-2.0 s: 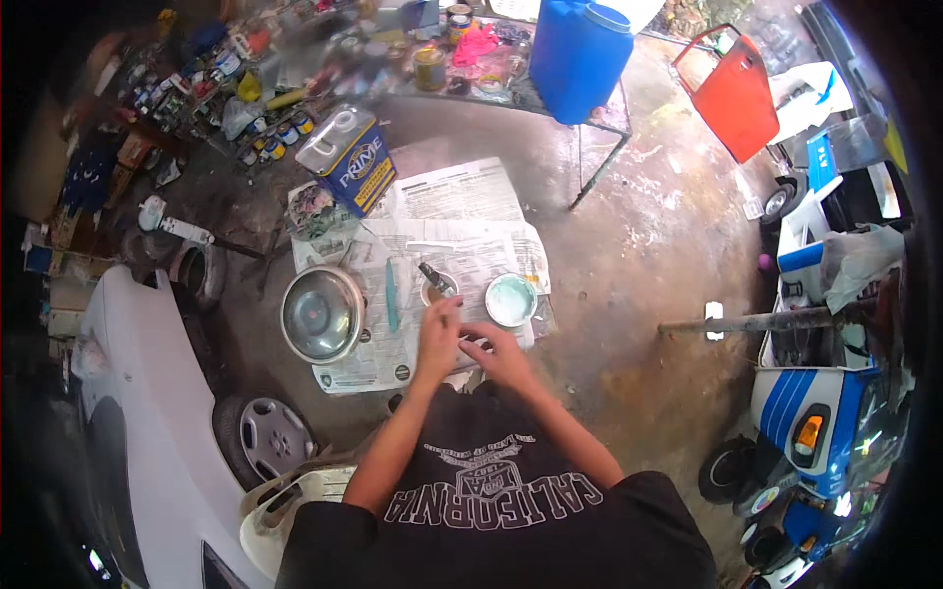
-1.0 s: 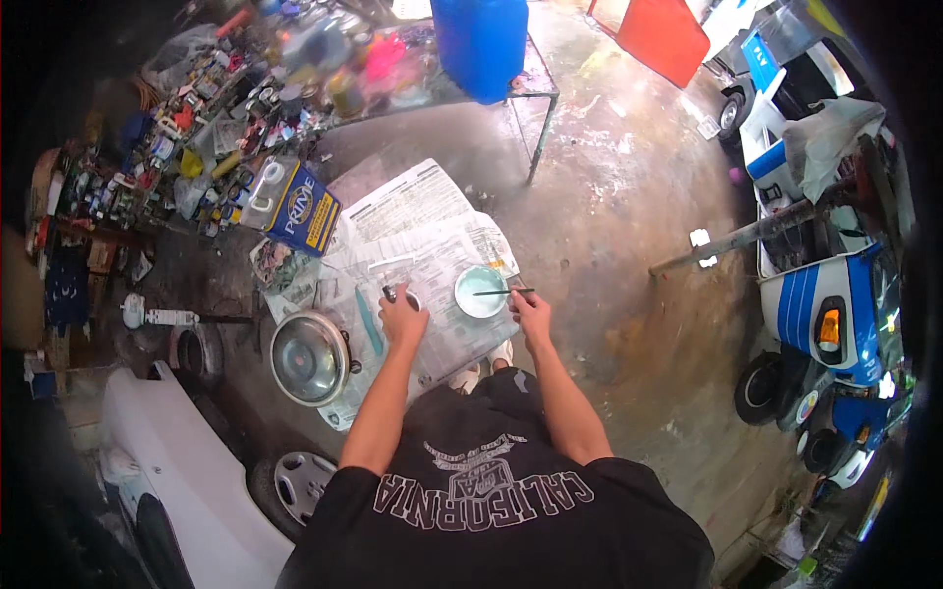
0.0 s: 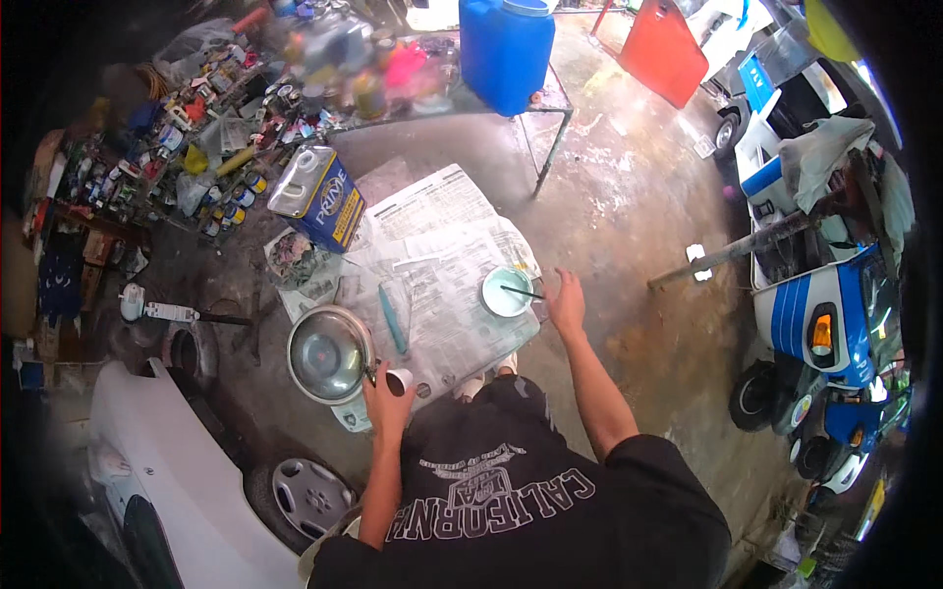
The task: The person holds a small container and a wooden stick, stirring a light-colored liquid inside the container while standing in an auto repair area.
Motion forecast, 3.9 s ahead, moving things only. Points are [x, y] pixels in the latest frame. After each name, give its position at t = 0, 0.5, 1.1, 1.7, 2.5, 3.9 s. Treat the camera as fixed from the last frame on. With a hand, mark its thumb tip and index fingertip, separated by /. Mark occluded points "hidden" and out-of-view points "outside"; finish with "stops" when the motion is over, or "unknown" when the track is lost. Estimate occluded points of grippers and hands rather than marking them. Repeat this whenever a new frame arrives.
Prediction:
green tub of pale mint paste: [507, 292] [509, 293] [684, 465] outside outside outside
small white cup with a dark tool across it: [396, 383] [413, 387] [611, 411] [715, 513] [727, 580] outside
left hand: [414, 387]/[383, 361] [428, 397]/[408, 365] [590, 416]/[608, 381] [700, 510]/[717, 502] [719, 578]/[726, 575] outside
right hand: [543, 286]/[554, 267] [501, 323]/[516, 264] [653, 462]/[699, 447] [620, 578]/outside outside outside

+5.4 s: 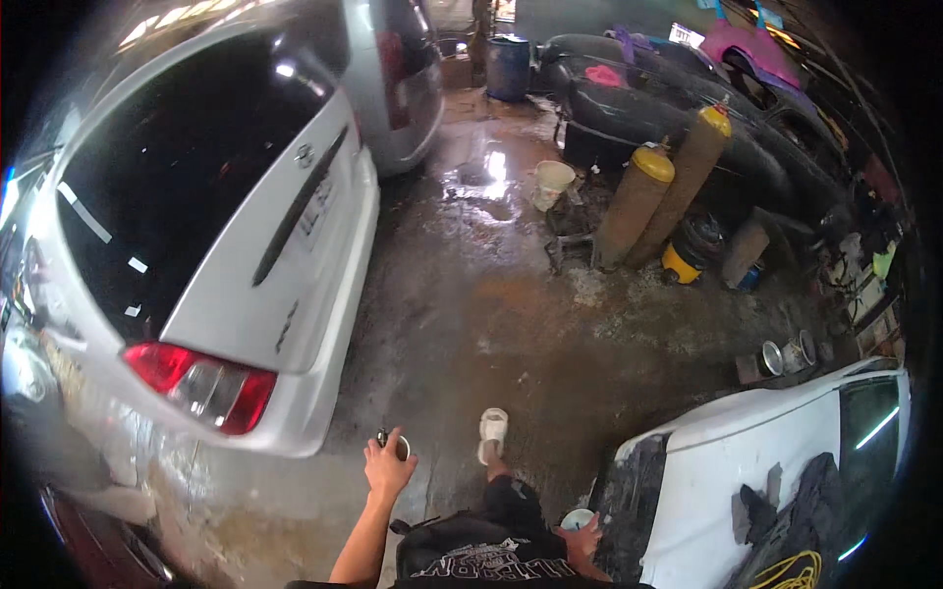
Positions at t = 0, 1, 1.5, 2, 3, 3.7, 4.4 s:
green tub of pale mint paste: [579, 524] [554, 238] [535, 163] [524, 119] [532, 71] [568, 89] [571, 76]
small white cup with a dark tool across it: [396, 446] [435, 163] [442, 121] [455, 85] [484, 68] [546, 61] [570, 65]
left hand: [415, 460]/[398, 428] [442, 167]/[434, 159] [449, 123]/[441, 120] [460, 86]/[455, 84] [488, 70]/[484, 68] [546, 62]/[548, 60] [570, 65]/[571, 63]
right hand: [557, 532]/[602, 515] [536, 238]/[570, 233] [523, 163]/[550, 162] [515, 121]/[534, 116] [527, 73]/[539, 69] [562, 88]/[577, 91] [570, 76]/[578, 76]

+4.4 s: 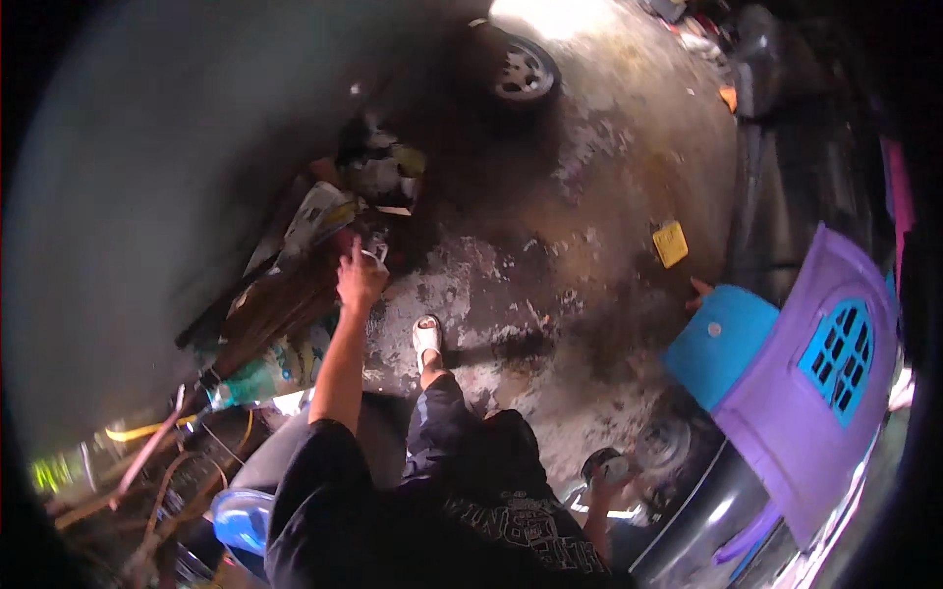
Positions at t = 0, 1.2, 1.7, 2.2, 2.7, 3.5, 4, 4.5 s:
green tub of pale mint paste: [606, 468] outside outside outside outside outside outside [727, 587]
left hand: [382, 272]/[354, 237] [600, 585]/outside outside outside outside outside [726, 585]/outside [735, 580]/[728, 586]
right hand: [594, 463]/[636, 469] outside outside outside outside outside outside outside

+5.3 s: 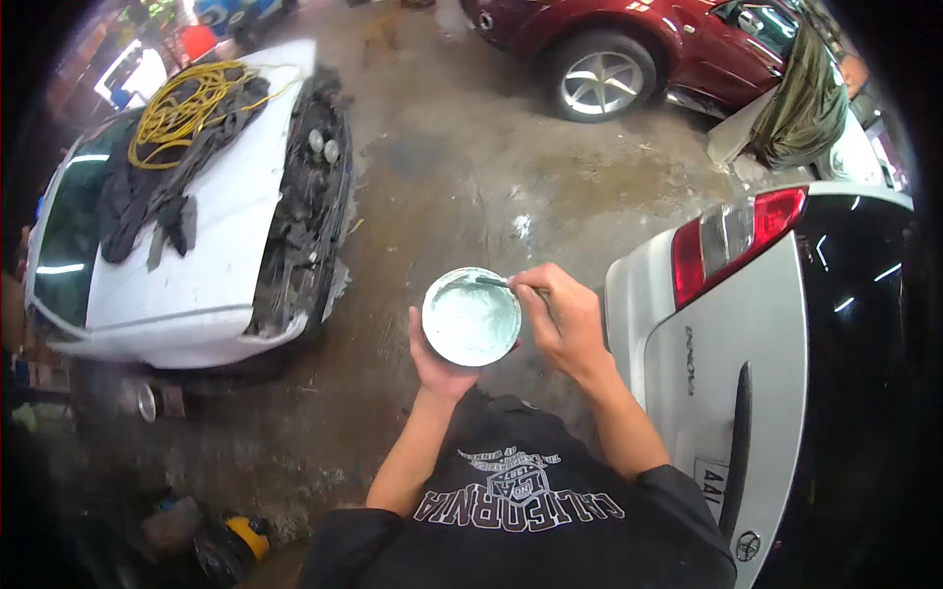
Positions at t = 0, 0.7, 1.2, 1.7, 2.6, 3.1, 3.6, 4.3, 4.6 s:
green tub of pale mint paste: [471, 317] [534, 118] [575, 78] [561, 39] [602, 30] [633, 39] [648, 31] stops
thin dark green stirring stick: [504, 283] [556, 94] [599, 52] [614, 33] [632, 12] [650, 24] [673, 24] [668, 19] [653, 8]
left hand: [405, 310]/[460, 282] [492, 96]/[535, 100] [539, 58]/[577, 67] [535, 24]/[570, 34] [581, 13]/[602, 25] [610, 25]/[626, 33] [628, 18]/[645, 30] [635, 13]/[654, 27] [634, 12]/[647, 25]
right hand: [512, 301]/[508, 291] [577, 103]/[565, 93] [611, 56]/[607, 48] [574, 17]/[568, 9] [636, 16]/[637, 12] [658, 28]/[657, 24] [679, 26]/[679, 24] [675, 19]/[674, 20] [658, 8]/[659, 8]

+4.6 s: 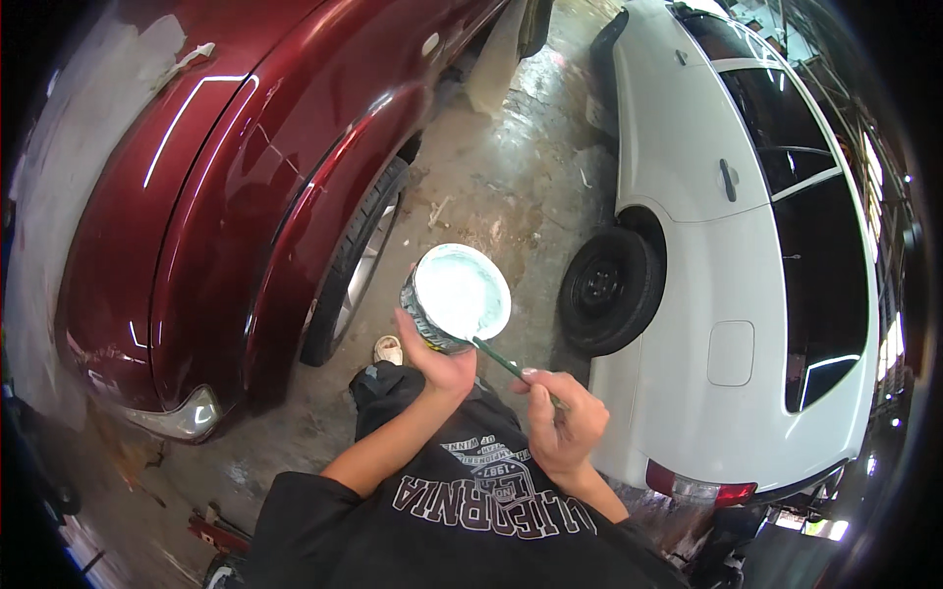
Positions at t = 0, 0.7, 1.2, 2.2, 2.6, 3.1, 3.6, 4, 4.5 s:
green tub of pale mint paste: [457, 297] [479, 321] [497, 337] [531, 319] [539, 318] [551, 321] [590, 323] [606, 318] hidden
thin dark green stirring stick: [504, 362] [532, 356] [553, 346] [560, 318] [595, 348] [600, 354] [654, 324] [656, 322] [668, 239]
left hand: [394, 306]/[424, 268] [406, 315]/[446, 261] [428, 328]/[475, 277] [471, 290]/[524, 279] [485, 293]/[533, 279] [505, 297]/[553, 286] [553, 294]/[588, 288] [571, 288]/[601, 282] unknown
right hand: [536, 381]/[536, 373] [549, 348]/[554, 348] [568, 348]/[574, 351] [578, 326]/[577, 326] [597, 353]/[599, 346] [608, 353]/[613, 347] [655, 343]/[661, 334] [670, 343]/[669, 335] [681, 262]/[682, 253]

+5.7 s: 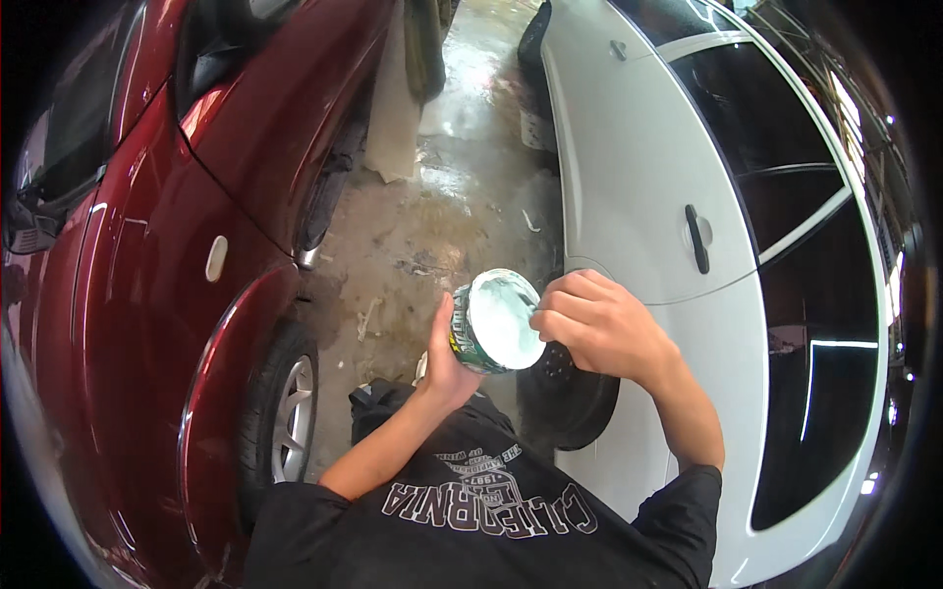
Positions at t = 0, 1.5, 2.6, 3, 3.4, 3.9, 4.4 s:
green tub of pale mint paste: [497, 321] [544, 134] [551, 136] [548, 144] [545, 145] stops
thin dark green stirring stick: hidden hidden [575, 116] [568, 117] [568, 137] [570, 114] [564, 124]
left hand: [442, 292]/[499, 285] [516, 110]/[543, 117] [527, 112]/[546, 116] [524, 121]/[542, 124] [515, 121]/[539, 125] [509, 124]/[534, 130] [508, 123]/[530, 132]
right hand: [561, 332]/[546, 322] [559, 105]/[558, 100] [573, 96]/[579, 112] [564, 108]/[572, 109] [574, 116]/[572, 133] [567, 104]/[572, 115] [567, 117]/[571, 120]

